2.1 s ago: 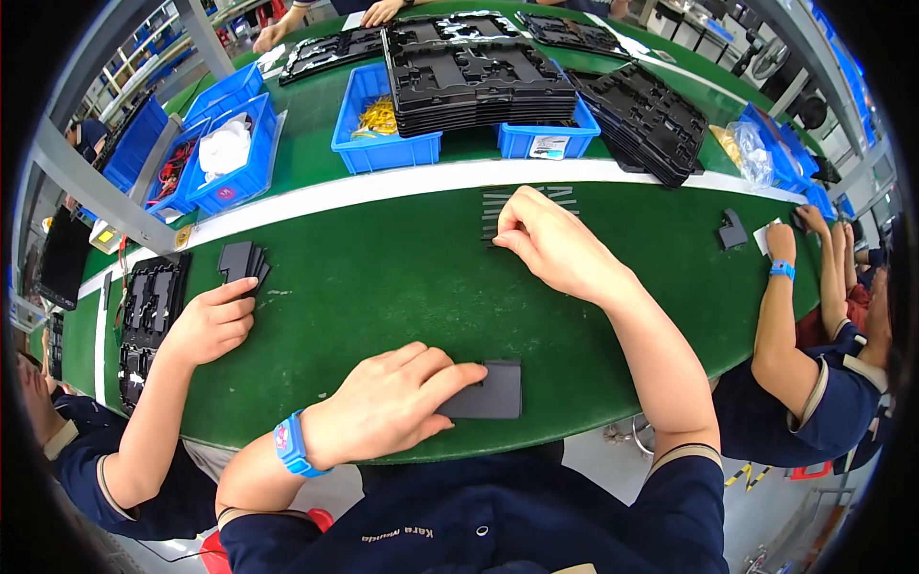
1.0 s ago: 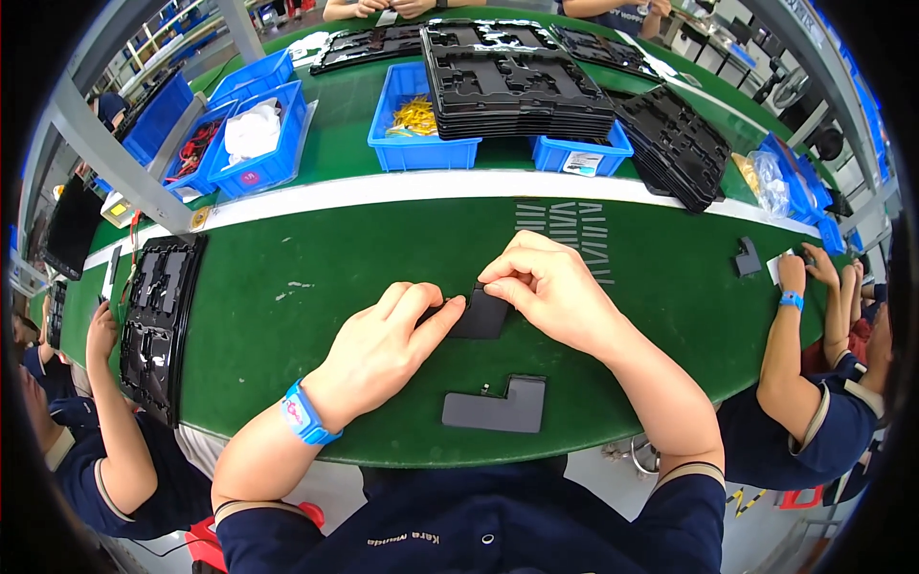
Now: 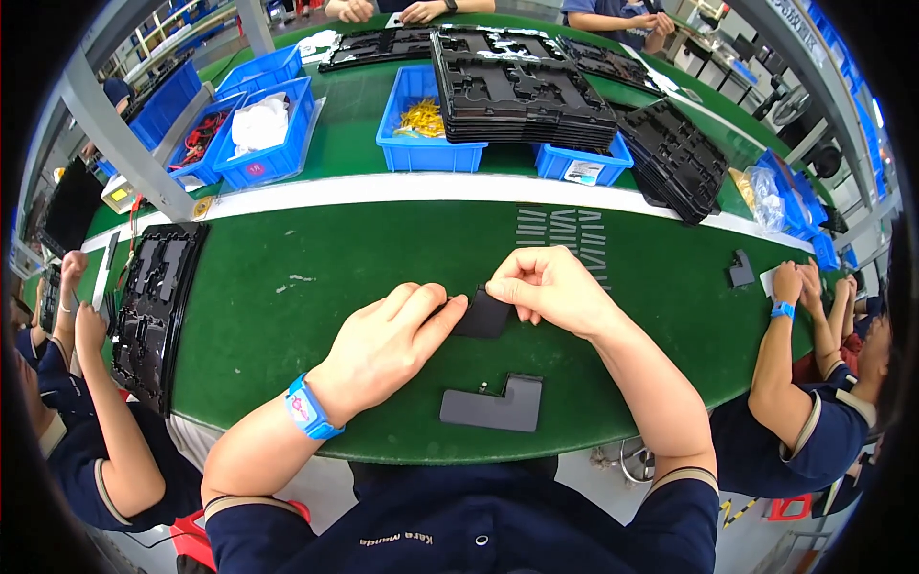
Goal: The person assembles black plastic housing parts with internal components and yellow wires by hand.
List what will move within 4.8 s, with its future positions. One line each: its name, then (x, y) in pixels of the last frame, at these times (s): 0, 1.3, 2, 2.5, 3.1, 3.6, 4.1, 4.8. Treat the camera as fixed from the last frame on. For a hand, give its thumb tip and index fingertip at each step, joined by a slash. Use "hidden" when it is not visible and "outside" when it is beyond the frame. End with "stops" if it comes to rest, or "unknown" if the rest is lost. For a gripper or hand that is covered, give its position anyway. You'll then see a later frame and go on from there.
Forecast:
black L-shaped plastic housing: (480, 317) (413, 276) stops
black L-shaped plastic housing: (495, 408) (505, 408) (475, 382) (469, 315) (473, 316) (476, 316) (447, 277) (405, 267)
thin gray adhesive strip: hidden (589, 290) (530, 260) (478, 279) (478, 283) (483, 286) hidden hidden
left hand: (424, 332)/(459, 300) (455, 440)/(490, 387) (437, 402)/(476, 351) (421, 342)/(451, 303) (426, 337)/(453, 304) (424, 333)/(453, 304) (405, 314)/(424, 268) (374, 297)/(384, 259)
right hand: (488, 288)/(494, 297) (602, 296)/(604, 285) (545, 276)/(544, 265) (493, 281)/(485, 274) (488, 284)/(486, 279) (481, 286)/(489, 293) (494, 269)/(474, 239) (523, 272)/(516, 226)

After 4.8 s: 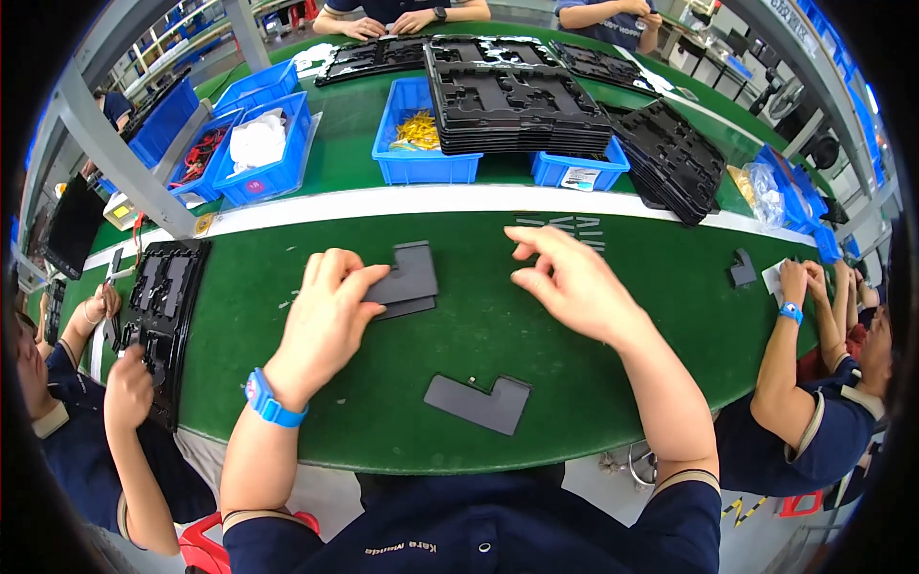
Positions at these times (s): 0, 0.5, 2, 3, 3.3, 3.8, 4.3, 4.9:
black L-shaped plastic housing: (402, 280) (381, 285) (381, 285) (381, 285) (381, 285) (381, 285) hidden hidden
black L-shaped plastic housing: (480, 405) (483, 405) (462, 346) (429, 349) (435, 348) (440, 348) (410, 290) (409, 287)
thin gray adhesive strip: hidden (526, 271) (529, 277) (473, 306) (474, 308) (480, 310) hidden hidden
left hand: (373, 311)/(381, 273) (446, 432)/(468, 378) (463, 350)/(476, 312) (420, 360)/(442, 325) (418, 363)/(442, 328) (415, 352)/(439, 323) (400, 320)/(408, 274) (399, 313)/(407, 266)
right hand: (520, 280)/(511, 235) (540, 279)/(549, 271) (526, 249)/(526, 242) (484, 310)/(479, 305) (482, 313)/(478, 306) (478, 308)/(486, 314) (476, 311)/(467, 242) (477, 317)/(466, 234)

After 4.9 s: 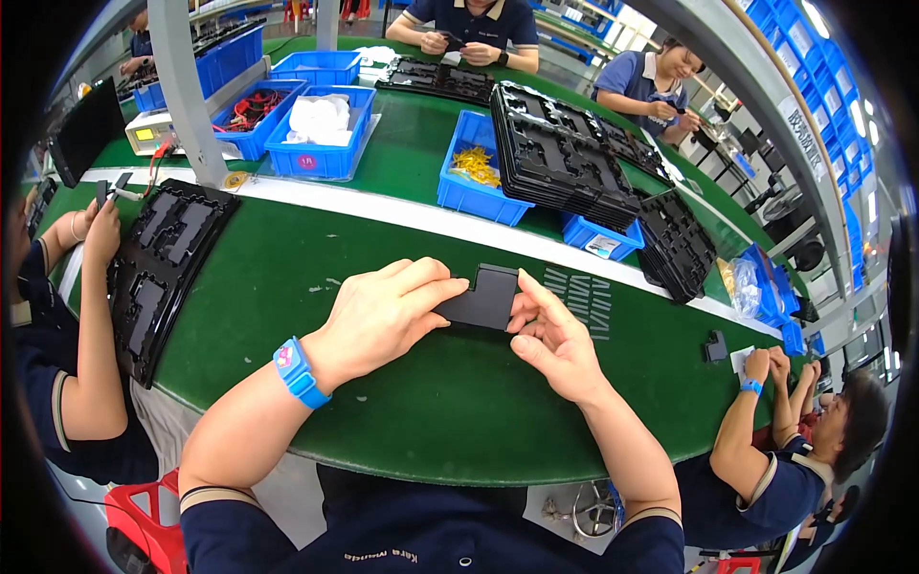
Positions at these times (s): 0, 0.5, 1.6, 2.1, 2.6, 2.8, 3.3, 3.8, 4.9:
black L-shaped plastic housing: hidden hidden (436, 324) (434, 324) (334, 262) (324, 263) (304, 271) (325, 268) (325, 268)
black L-shaped plastic housing: hidden hidden (438, 314) (436, 314) (327, 255) (317, 257) (309, 262) (321, 263) (321, 263)
black L-shaped plastic housing: (482, 303) (480, 304) (435, 305) (433, 305) (320, 249) (312, 251) (313, 251) (317, 257) (317, 257)
black L-shaped plastic housing: hidden hidden (717, 349) (717, 349) (717, 349) (717, 349) (717, 349) (718, 337) (519, 419)
stack of black L-shaped housings: hidden hidden (717, 353) (717, 353) (717, 353) (717, 353) (717, 353) (717, 340) (507, 435)
left hand: (435, 325)/(462, 284) (434, 326)/(459, 286) (399, 339)/(417, 286) (401, 335)/(413, 287) (309, 283)/(301, 237) (301, 287)/(289, 237) (300, 254)/(292, 219) (427, 328)/(430, 321) (431, 361)/(439, 347)
right hand: (508, 344)/(517, 270) (494, 352)/(516, 268) (524, 330)/(530, 267) (521, 333)/(517, 281) (533, 330)/(529, 278) (545, 322)/(543, 272) (667, 309)/(668, 298) (691, 345)/(682, 319) (535, 365)/(526, 317)

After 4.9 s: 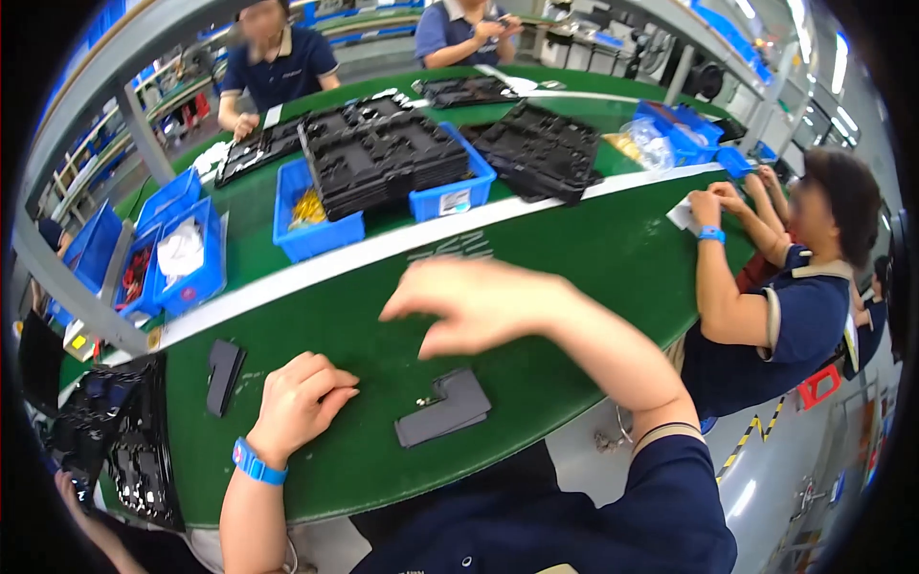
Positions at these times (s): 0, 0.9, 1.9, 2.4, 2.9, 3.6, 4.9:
black L-shaped plastic housing: (447, 408) (457, 416) (376, 356) (391, 362) (395, 361) (397, 363) (372, 336)
thin gray adhesive strip: hidden (498, 309) (420, 303) (389, 332) (389, 334) (396, 337) hidden
left hand: (353, 396)/(348, 383) (431, 457)/(436, 422) (356, 397)/(357, 352) (357, 396)/(365, 356) (357, 391)/(366, 356) (354, 389)/(365, 355) (346, 378)/(342, 336)
right hand: (434, 352)/(396, 317) (504, 308)/(509, 298) (435, 306)/(421, 301) (397, 329)/(393, 326) (400, 334)/(392, 329) (397, 334)/(407, 336) (408, 365)/(376, 298)

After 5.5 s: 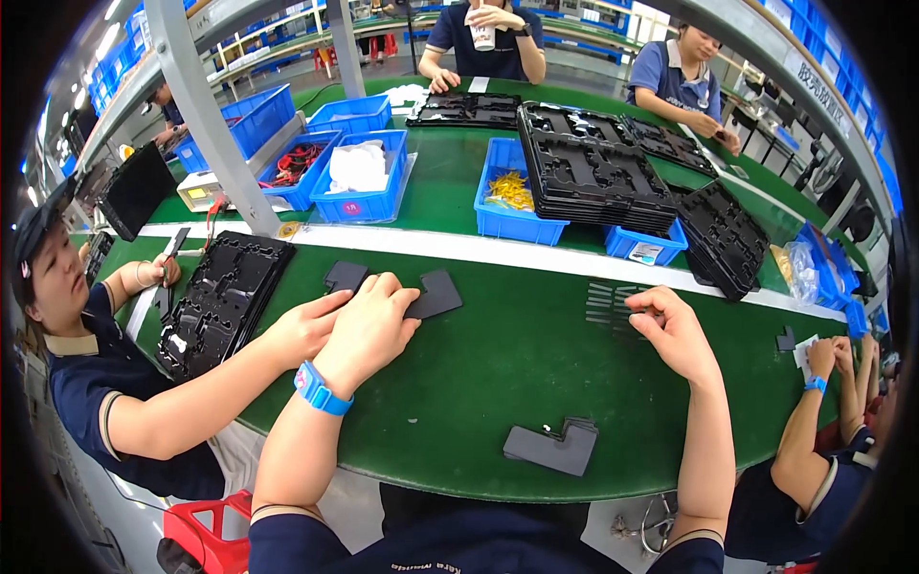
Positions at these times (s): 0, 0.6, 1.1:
left hand: (411, 325)/(414, 296) (525, 472)/(560, 423) (536, 460)/(567, 430)
right hand: (633, 321)/(628, 306) (635, 350)/(641, 337) (637, 341)/(643, 338)

